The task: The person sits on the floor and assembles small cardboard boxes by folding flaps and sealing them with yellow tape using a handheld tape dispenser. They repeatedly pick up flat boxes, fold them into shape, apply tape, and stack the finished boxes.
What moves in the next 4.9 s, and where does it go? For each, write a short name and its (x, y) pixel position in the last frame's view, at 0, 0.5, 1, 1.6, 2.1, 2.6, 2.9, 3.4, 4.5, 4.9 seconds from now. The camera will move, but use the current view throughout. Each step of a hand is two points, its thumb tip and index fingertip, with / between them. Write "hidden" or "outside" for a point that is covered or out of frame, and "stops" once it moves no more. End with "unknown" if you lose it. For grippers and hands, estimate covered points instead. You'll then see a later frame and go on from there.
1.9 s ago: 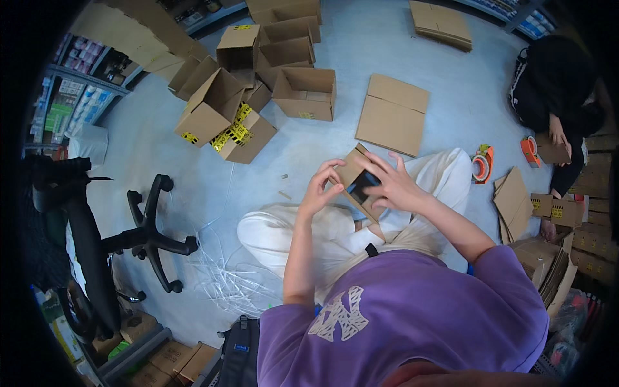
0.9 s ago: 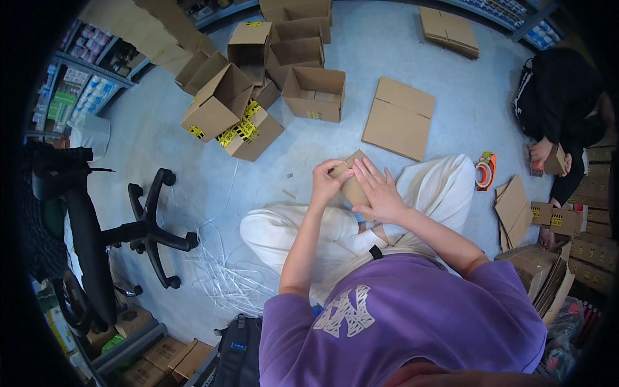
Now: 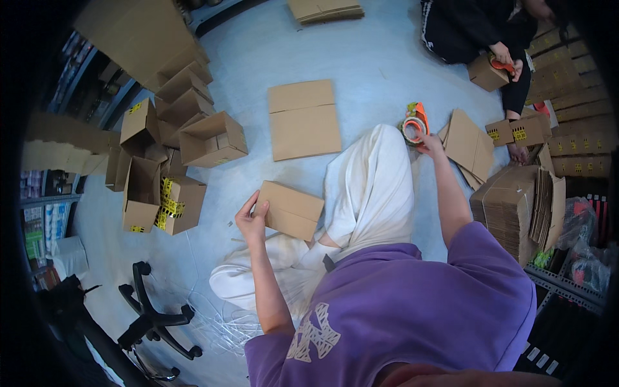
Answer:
small cardboard box: (289, 210) (281, 219) (250, 232) (215, 259) (215, 259) (287, 236) (268, 212) (241, 199) (258, 201) (263, 198)
orange tape dispenser with yellow tape: (415, 125) (425, 107) (287, 221) (277, 212) (314, 221) (350, 229) (315, 219) (294, 215) (307, 221) (303, 215)
left hand: (268, 203)/(259, 192) (272, 201)/(263, 189) (276, 202)/(266, 190) (261, 187)/(262, 187) (277, 191)/(278, 193) (301, 185)/(289, 169) (262, 176)/(249, 165) (281, 192)/(263, 167) (225, 187)/(226, 187) (232, 190)/(212, 178)
right hand: (417, 131)/(427, 130) (438, 118)/(432, 112) (317, 233)/(300, 226) (309, 227)/(288, 214) (334, 235)/(313, 221) (369, 246)/(352, 231) (335, 234)/(317, 222) (311, 226)/(301, 218) (328, 238)/(309, 225) (324, 228)/(307, 216)

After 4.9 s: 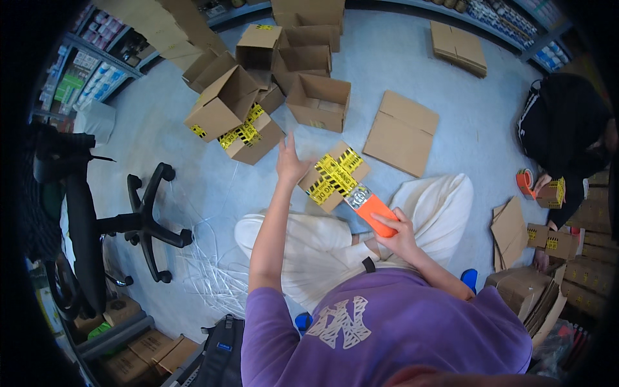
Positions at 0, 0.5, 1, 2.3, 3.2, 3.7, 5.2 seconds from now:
small cardboard box: (335, 177) (329, 171) (321, 178) (253, 135) stops
small cardboard box: (400, 133) (400, 133) (400, 133) (336, 186) (367, 191) (368, 199) (371, 206)
orange tape dispenser with yellow tape: (371, 211) (370, 206) (489, 197) (484, 198) (484, 198) (484, 198) (481, 174)
left hand: (311, 153)/(299, 132) (352, 183)/(348, 145) (332, 200)/(350, 159) (334, 195)/(303, 177) (327, 195)/(332, 179) (357, 181)/(347, 176) (353, 184)/(348, 174)
right hand: (378, 233)/(373, 214) (371, 212)/(364, 198) (496, 203)/(500, 192) (378, 214)/(372, 206) (392, 178)/(400, 167) (382, 198)/(375, 175) (492, 196)/(490, 175)

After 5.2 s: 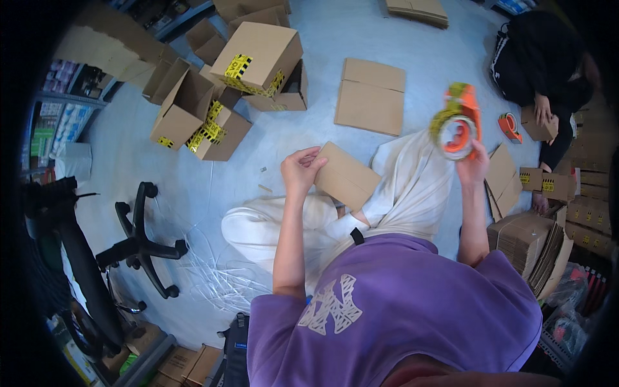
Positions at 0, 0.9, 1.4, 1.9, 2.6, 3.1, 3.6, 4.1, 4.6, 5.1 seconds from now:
small cardboard box: (345, 176) (323, 183) (323, 183) (357, 186) (306, 148) (291, 146) (298, 145) (298, 150) (291, 150) (230, 157)
orange tape dispenser with yellow tape: (457, 123) (349, 176) (358, 188) (398, 214) (358, 185) (387, 157) (348, 174) (338, 166) (343, 169) (468, 130)
left hand: (325, 158)/(318, 149) (318, 147)/(318, 148) (326, 154)/(323, 157) (348, 152)/(336, 133) (346, 157)/(339, 127) (309, 178)/(319, 166) (287, 148)/(290, 148) (268, 135)/(256, 126) (317, 156)/(300, 118) (321, 131)/(318, 109)
right hand: (472, 143)/(466, 122) (369, 203)/(353, 182) (373, 212)/(360, 190) (403, 234)/(394, 213) (363, 209)/(357, 190) (400, 181)/(394, 163) (366, 198)/(354, 180) (355, 186)/(342, 168) (347, 173)/(334, 159) (476, 131)/(472, 122)

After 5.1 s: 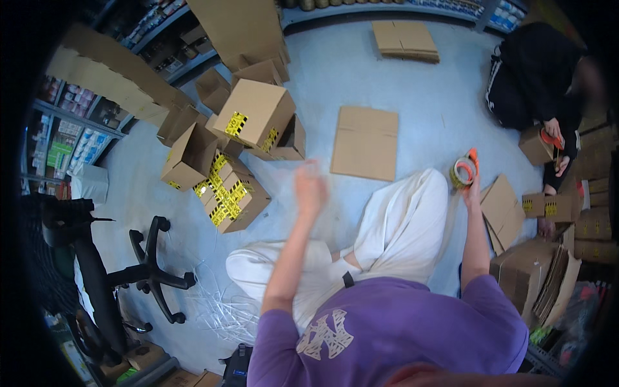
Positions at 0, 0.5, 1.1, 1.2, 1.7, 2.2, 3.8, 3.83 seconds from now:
small cardboard box: (366, 142) (372, 142) (300, 203) (289, 206) (315, 207) (316, 196) (330, 210) (332, 210)
left hand: (320, 180)/(316, 159) (358, 160)/(338, 152) (305, 210)/(271, 197) (309, 205)/(268, 191) (293, 221)/(284, 195) (334, 215)/(314, 194) (322, 196)/(312, 183) (321, 198)/(311, 185)
right hand: (476, 170)/(472, 160) (388, 157)/(401, 156) (335, 229)/(335, 222) (321, 225)/(323, 219) (353, 187)/(353, 170) (327, 189)/(316, 161) (451, 171)/(458, 167) (458, 176)/(464, 175)

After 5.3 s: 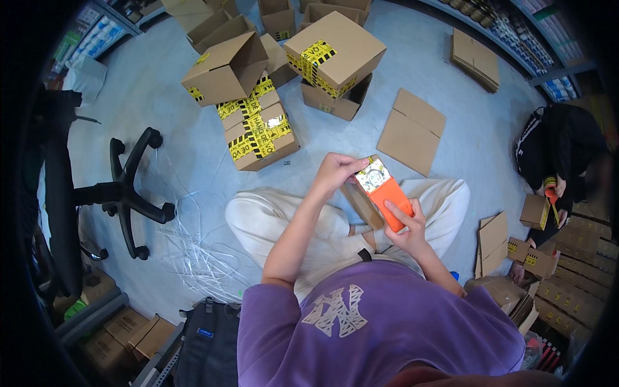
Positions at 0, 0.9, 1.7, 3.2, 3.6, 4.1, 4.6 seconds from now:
small cardboard box: (364, 200) (364, 200) (388, 208) (353, 161) (353, 161) (340, 164) (366, 162)
orange tape dispenser with yellow tape: (386, 195) (387, 195) (424, 242) (419, 198) (395, 187) (390, 194) (393, 194)
left hand: (366, 160)/(367, 168) (358, 156)/(355, 159) (383, 176)/(381, 162) (373, 162)/(375, 166) (332, 144)/(332, 143) (317, 143)/(308, 133) (364, 169)/(365, 130)
right hand: (389, 224)/(385, 203) (396, 224)/(390, 197) (413, 260)/(411, 240) (410, 219)/(410, 206) (395, 214)/(393, 196) (389, 215)/(385, 197) (387, 216)/(379, 194)

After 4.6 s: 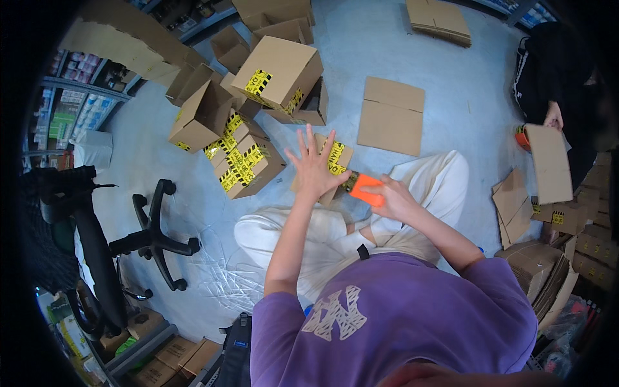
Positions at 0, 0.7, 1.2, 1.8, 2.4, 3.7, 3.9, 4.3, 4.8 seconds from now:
small cardboard box: (324, 166) (290, 168) (270, 165) stops
small cardboard box: (391, 116) (391, 116) (383, 112) (353, 149) (365, 172) (358, 187) (356, 187) (355, 188) (361, 184)
orange tape dispenser with yellow tape: (365, 188) (476, 155) stops
left hand: (344, 169)/(332, 132) (297, 188)/(296, 151) (374, 138)/(358, 118) (363, 155)/(335, 125) (346, 159)/(311, 132) (346, 186)/(334, 180) (342, 182)/(329, 171) (342, 181)/(329, 173) (343, 172)/(335, 162)
right hand: (377, 208)/(364, 189) (479, 155)/(480, 152) (398, 129)/(421, 125) (369, 188)/(369, 162) (386, 182)/(385, 152) (378, 189)/(354, 172) (367, 201)/(355, 176) (356, 208)/(352, 176) (481, 165)/(488, 162)

